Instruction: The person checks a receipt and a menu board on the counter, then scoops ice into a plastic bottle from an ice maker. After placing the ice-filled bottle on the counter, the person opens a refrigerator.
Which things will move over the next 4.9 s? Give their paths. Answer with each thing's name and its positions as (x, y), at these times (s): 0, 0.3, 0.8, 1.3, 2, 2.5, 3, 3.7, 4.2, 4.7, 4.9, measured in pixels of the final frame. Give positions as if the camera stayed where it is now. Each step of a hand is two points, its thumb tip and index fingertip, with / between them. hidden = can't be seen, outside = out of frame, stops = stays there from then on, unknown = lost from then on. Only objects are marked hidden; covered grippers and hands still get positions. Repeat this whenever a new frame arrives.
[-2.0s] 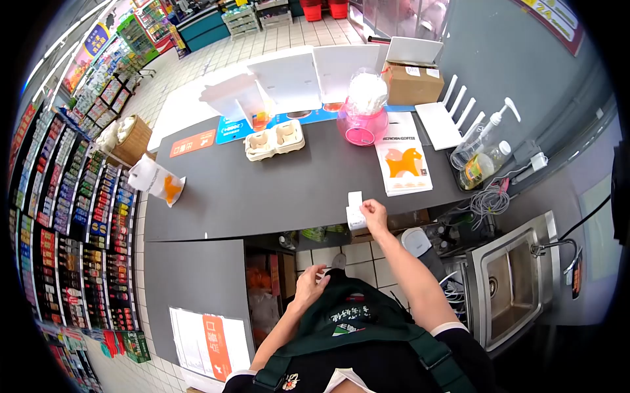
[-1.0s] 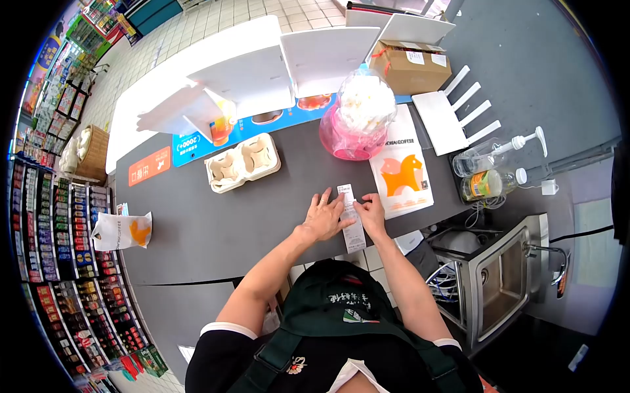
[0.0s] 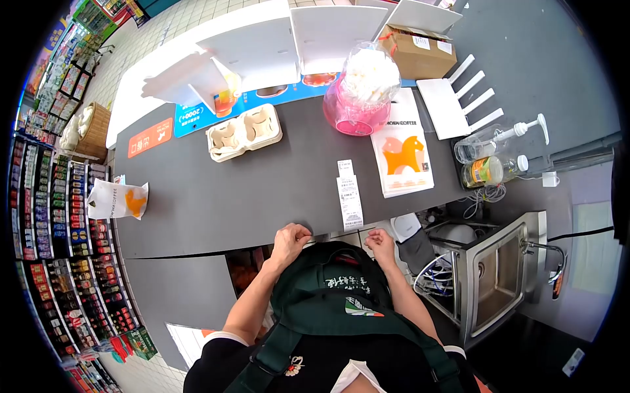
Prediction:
left hand: (309, 235)/(306, 233) (317, 236)/(318, 234) (344, 256)/(339, 245) (345, 257)/(337, 240) (356, 250)/(348, 216) (349, 255)/(346, 223) (354, 247)/(352, 234) (354, 239)/(352, 228) stops
right hand: (367, 239)/(370, 234) (367, 244)/(368, 240) (378, 237)/(377, 234) (373, 247)/(370, 237) (363, 239)/(361, 215) (369, 243)/(363, 218) stops

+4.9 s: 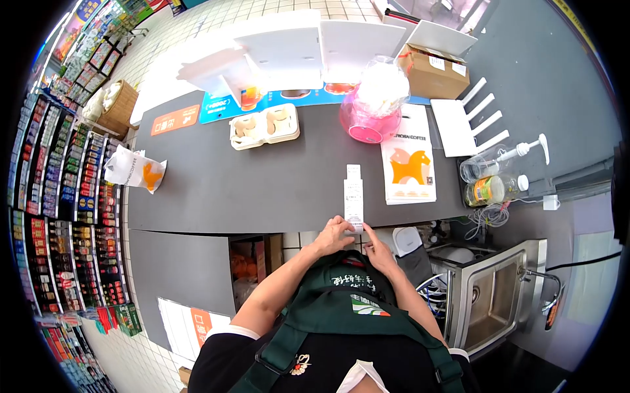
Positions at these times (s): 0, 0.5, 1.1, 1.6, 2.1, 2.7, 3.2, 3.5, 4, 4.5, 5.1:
orange order sign: (202, 325) (202, 325) (202, 325) (211, 337) (213, 338) (216, 339) (222, 341) stops
left hand: (351, 239)/(351, 229) (301, 283)/(297, 276) (256, 330)/(247, 324) (225, 346)/(209, 346) (231, 346)/(212, 347) (239, 350)/(218, 348) (246, 352)/(225, 349) (250, 355)/(230, 350) (253, 357)/(239, 350) (252, 357)/(239, 349) (245, 358)/(225, 352)
right hand: (366, 248)/(366, 222) (335, 251)/(341, 248) (270, 306)/(271, 303) (234, 339)/(223, 339) (241, 335)/(227, 333) (236, 335)/(224, 333) (240, 332)/(228, 329) (238, 332)/(227, 329) (236, 330)/(229, 328) (233, 330)/(224, 329) (239, 332)/(224, 331)

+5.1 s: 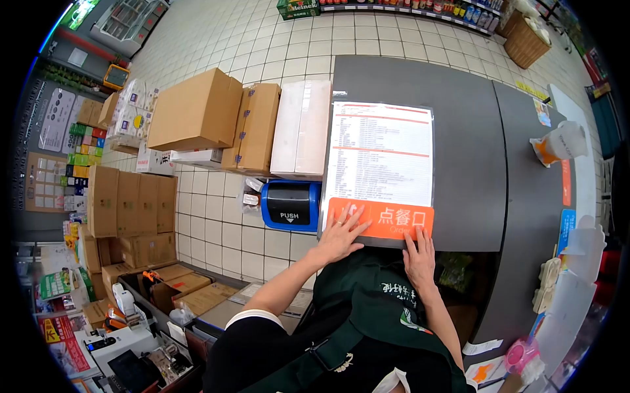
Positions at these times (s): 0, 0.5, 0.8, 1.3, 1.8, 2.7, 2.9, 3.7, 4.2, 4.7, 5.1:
orange order sign: (380, 219) (384, 195) (386, 196) (386, 196) (386, 197) (371, 231) (372, 230) (375, 226) stops
left hand: (360, 246)/(370, 220) (337, 195)/(322, 166) (341, 218)/(313, 187) (325, 205)/(311, 192) (339, 242)/(320, 231) (329, 244)/(319, 232) (328, 235)/(318, 226) (327, 229)/(321, 220) stops
right hand: (406, 252)/(409, 233) (411, 232)/(413, 209) (407, 236)/(415, 209) (411, 233)/(416, 211) (420, 243)/(436, 237) (389, 265)/(395, 243) (391, 262)/(395, 242) (403, 247)/(414, 232) stops

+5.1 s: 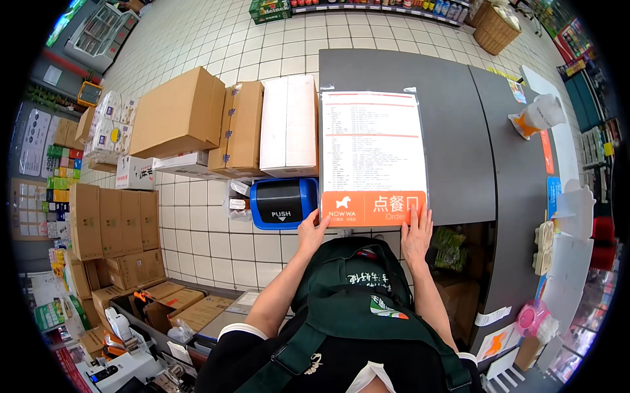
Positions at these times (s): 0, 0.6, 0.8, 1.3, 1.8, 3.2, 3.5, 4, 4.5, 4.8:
orange order sign: (374, 208) (374, 208) (375, 215) (373, 209) (374, 204) (374, 201) (375, 201) (374, 196) stops
left hand: (329, 217)/(320, 208) (329, 218)/(320, 208) (332, 226)/(320, 210) (329, 218)/(319, 208) (329, 213)/(320, 205) (329, 209)/(319, 204) (328, 210)/(320, 204) (329, 206)/(321, 201) stops

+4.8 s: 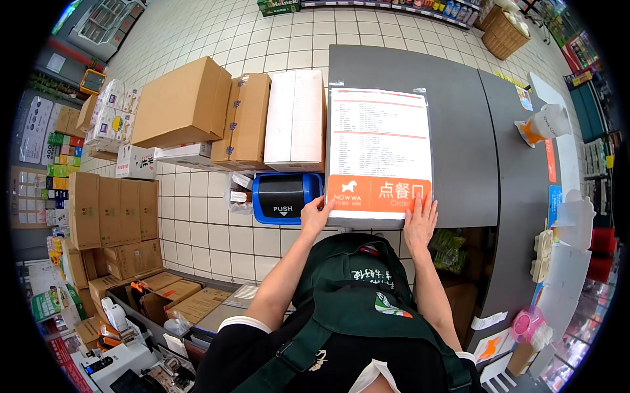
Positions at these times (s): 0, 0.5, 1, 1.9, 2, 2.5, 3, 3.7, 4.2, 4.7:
left hand: (333, 201)/(325, 196) (334, 203)/(325, 197) (334, 203)/(326, 197) (325, 204)/(309, 194) (328, 211)/(318, 200) (379, 246)/(369, 246) (386, 250)/(377, 248) (431, 289)/(425, 283) (438, 305)/(437, 300) (451, 313)/(452, 307)
right hand: (409, 211)/(420, 193) (410, 212)/(421, 196) (409, 213)/(420, 196) (417, 225)/(423, 208) (416, 230)/(416, 214) (380, 233)/(383, 231) (398, 239)/(402, 243) (447, 269)/(450, 278) (475, 302)/(477, 301) (478, 327)/(484, 326)

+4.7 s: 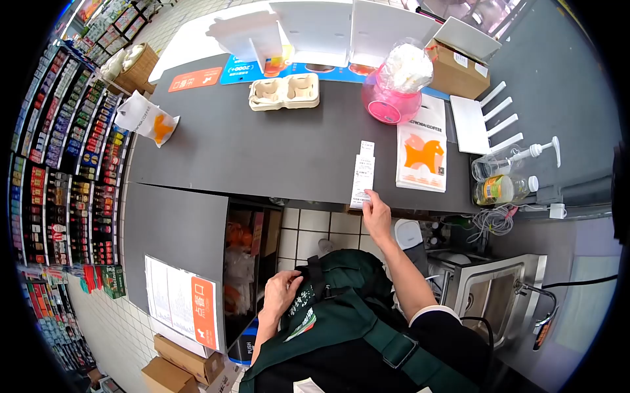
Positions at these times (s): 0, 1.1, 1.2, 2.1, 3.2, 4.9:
left hand: (301, 278)/(298, 273) (305, 280)/(301, 274) (305, 281)/(301, 275) (296, 294)/(296, 297) outside outside
right hand: (365, 203)/(367, 191) (371, 192)/(372, 181) (371, 192)/(372, 180) (306, 238)/(300, 235) outside unknown

